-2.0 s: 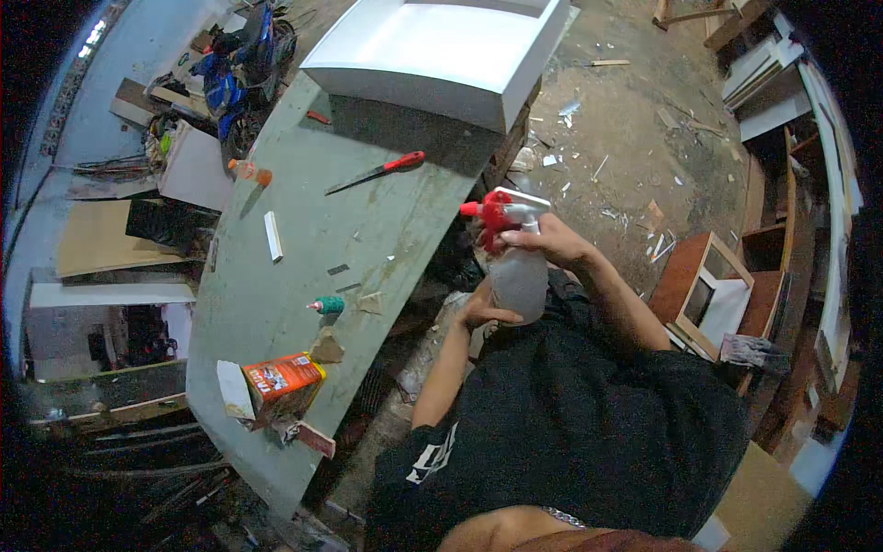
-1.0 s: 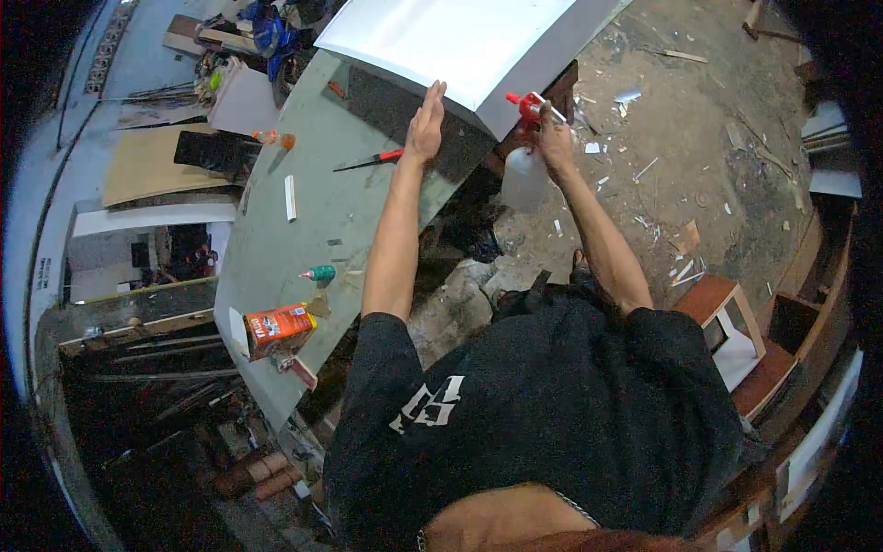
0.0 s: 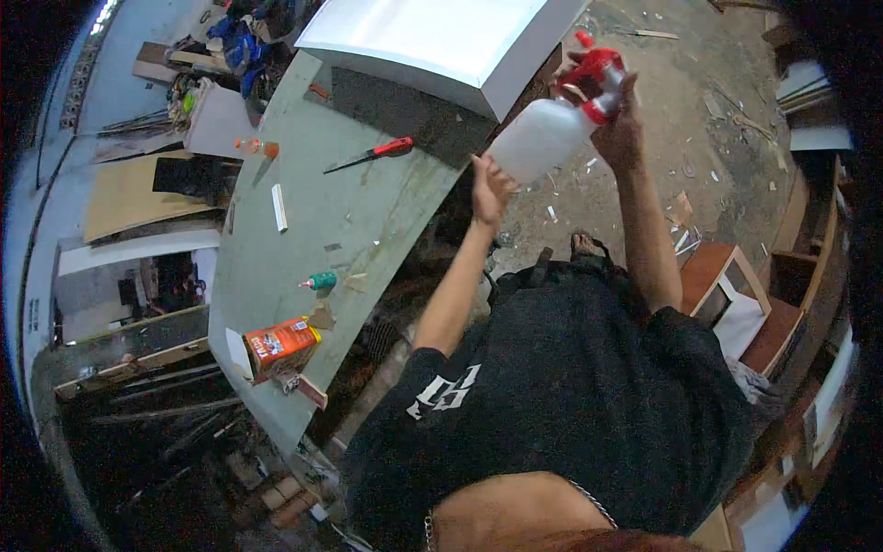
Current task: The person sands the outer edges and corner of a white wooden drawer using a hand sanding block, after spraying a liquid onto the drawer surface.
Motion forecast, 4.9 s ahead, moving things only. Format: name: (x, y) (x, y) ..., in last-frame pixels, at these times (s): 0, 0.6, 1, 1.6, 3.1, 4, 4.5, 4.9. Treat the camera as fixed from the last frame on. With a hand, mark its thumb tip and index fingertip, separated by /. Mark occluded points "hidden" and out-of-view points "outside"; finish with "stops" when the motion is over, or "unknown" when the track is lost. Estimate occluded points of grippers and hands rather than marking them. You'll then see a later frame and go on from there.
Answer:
translucent spray bottle with red trigger: (555, 127) (485, 157) (511, 187) (519, 147) (563, 82) (609, 27) outside outside
left hand: (474, 154)/(502, 142) (407, 205)/(436, 177) (468, 209)/(510, 210) (470, 235)/(499, 239) (486, 203)/(512, 213) (531, 109)/(552, 130) (591, 47)/(587, 52) (622, 2)/(601, 4)
right hand: (630, 71)/(580, 56) (606, 30)/outside (519, 123)/(515, 104) (534, 85)/(518, 100) (590, 30)/(566, 41) outside/(614, 0) outside outside

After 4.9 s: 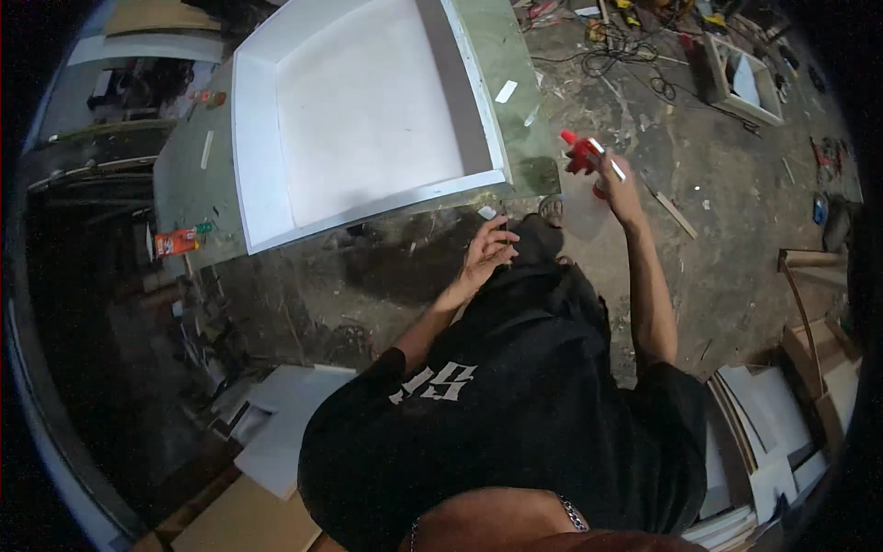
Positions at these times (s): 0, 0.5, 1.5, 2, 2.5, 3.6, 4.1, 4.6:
translucent spray bottle with red trigger: (586, 196) (576, 169) (509, 6) outside (324, 74) (325, 171) (378, 142) (420, 121)
left hand: (509, 247)/(507, 216) (522, 238)/(508, 215) (555, 232)/(527, 231) (531, 259)/(518, 243) (527, 209)/(514, 217) (564, 210)/(534, 216) (534, 208)/(516, 216) (531, 208)/(511, 213)
right hand: (602, 147)/(581, 157) (544, 112)/(546, 149) outside outside (240, 77)/(273, 109) (258, 205)/(301, 213) (330, 207)/(372, 190) (406, 189)/(428, 171)

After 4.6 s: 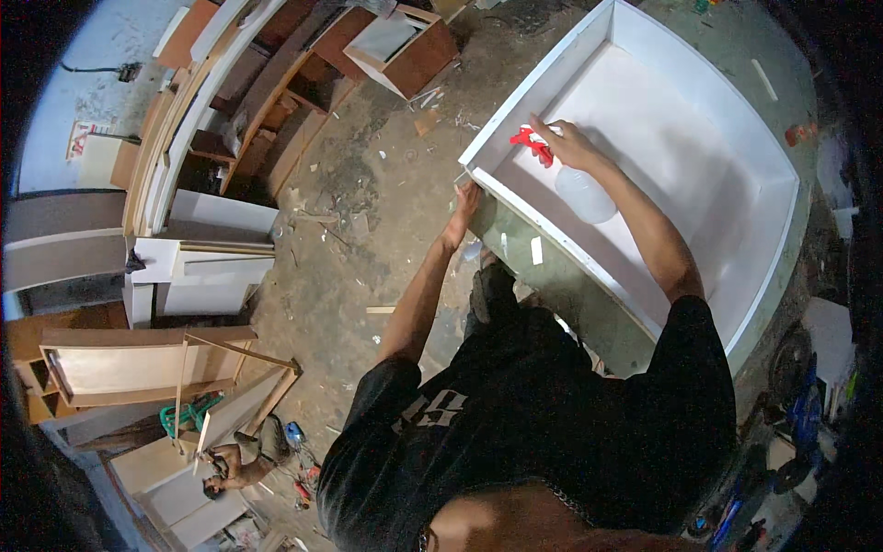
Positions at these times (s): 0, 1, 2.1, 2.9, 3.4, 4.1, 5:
translucent spray bottle with red trigger: (575, 181) (627, 92) (723, 179) (711, 218) (689, 273) (711, 453) (670, 383)
left hand: (455, 185)/(475, 178) (453, 206)/(470, 204) (455, 204)/(465, 210) (453, 196)/(461, 206) (454, 196)/(460, 207) (506, 254)/(506, 255) (665, 372)/(672, 350)
right hand: (529, 117)/(542, 151) (691, 71)/(664, 64) (778, 223)/(761, 206) (757, 270)/(737, 263) (719, 342)/(701, 331) (746, 495)/(746, 469) (723, 347)/(689, 330)

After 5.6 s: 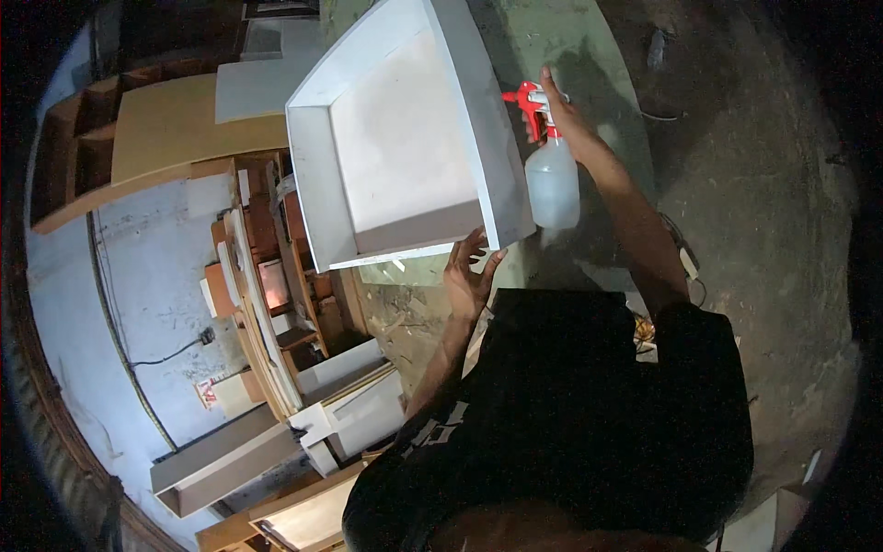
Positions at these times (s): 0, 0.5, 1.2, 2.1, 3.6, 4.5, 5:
translucent spray bottle with red trigger: (549, 167) (508, 75) (513, 29) (586, 258) (449, 308) (361, 333) (367, 277)
left hand: (503, 249)/(483, 228) (499, 253)/(480, 232) (502, 256)/(483, 234) (508, 249)/(485, 221) (362, 279)/(363, 269) (325, 216)/(328, 217) (336, 166)/(344, 162)
right hand: (546, 69)/(525, 112) outside/(483, 28) outside (557, 193)/(559, 189) (468, 294)/(463, 279) (360, 314)/(389, 310) (365, 242)/(388, 275)

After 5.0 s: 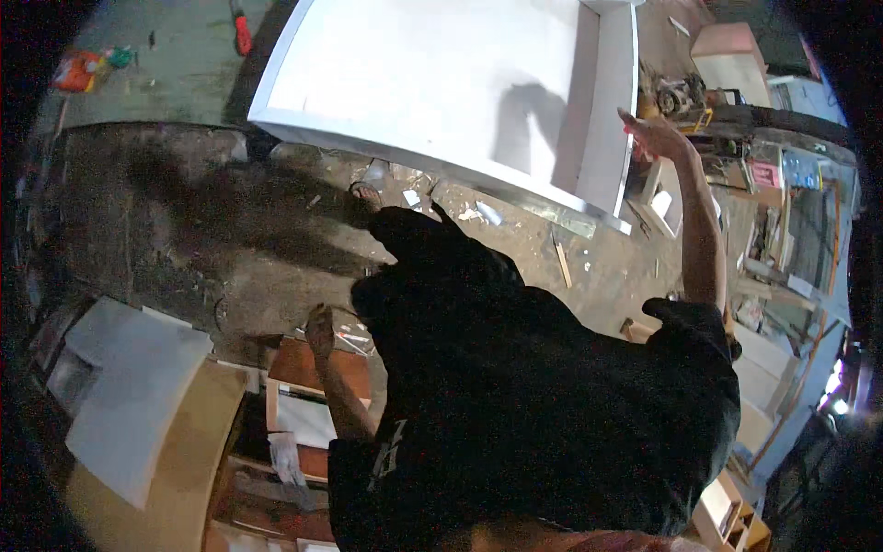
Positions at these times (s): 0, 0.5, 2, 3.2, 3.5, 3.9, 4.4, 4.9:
translucent spray bottle with red trigger: (648, 166) (667, 193) (563, 67) (350, 226) (311, 171) (296, 165) (342, 110) (405, 57)
left hand: (330, 308)/(329, 299) (287, 302)/(290, 306) (235, 175)/(236, 178) (226, 137)/(244, 126) (207, 158)/(221, 146) (199, 158)/(210, 145) (171, 93)/(179, 87) (164, 100)/(176, 88)
right hand: (630, 125)/(642, 152) (667, 107)/(673, 105) (636, 103)/(621, 77) (398, 265)/(392, 213) (344, 187)/(335, 148) (313, 165)/(306, 139) (327, 152)/(333, 107) (408, 40)/(406, 25)

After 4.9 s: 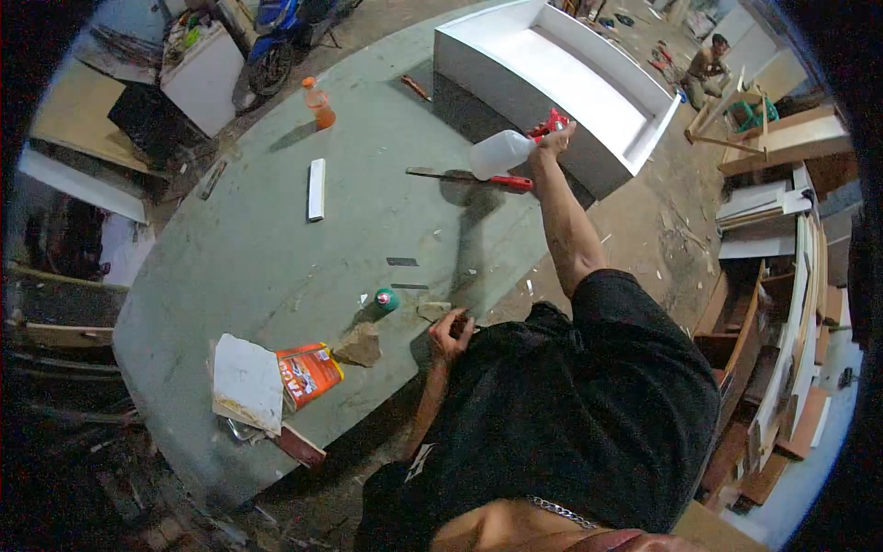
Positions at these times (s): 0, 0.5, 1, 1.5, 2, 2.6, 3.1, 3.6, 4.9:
translucent spray bottle with red trigger: (510, 148) (438, 128) (434, 90) (554, 62) (492, 34) (395, 221) (407, 213) (400, 243) (400, 243)
left hand: (467, 318)/(457, 306) (462, 323)/(458, 310) (449, 330)/(448, 323) (494, 370)/(502, 358) (525, 355)/(516, 357) (568, 379)/(560, 378) (514, 415)/(508, 410) (478, 394)/(475, 392) (351, 457)/(336, 469)
right hand: (567, 121)/(538, 120) (506, 76)/(479, 78) (500, 22)/(479, 27) (534, 39)/(534, 43) (465, 4)/(454, 10) (369, 198)/(365, 194) (383, 211)/(386, 186) (520, 350)/(523, 339) (494, 354)/(481, 350)

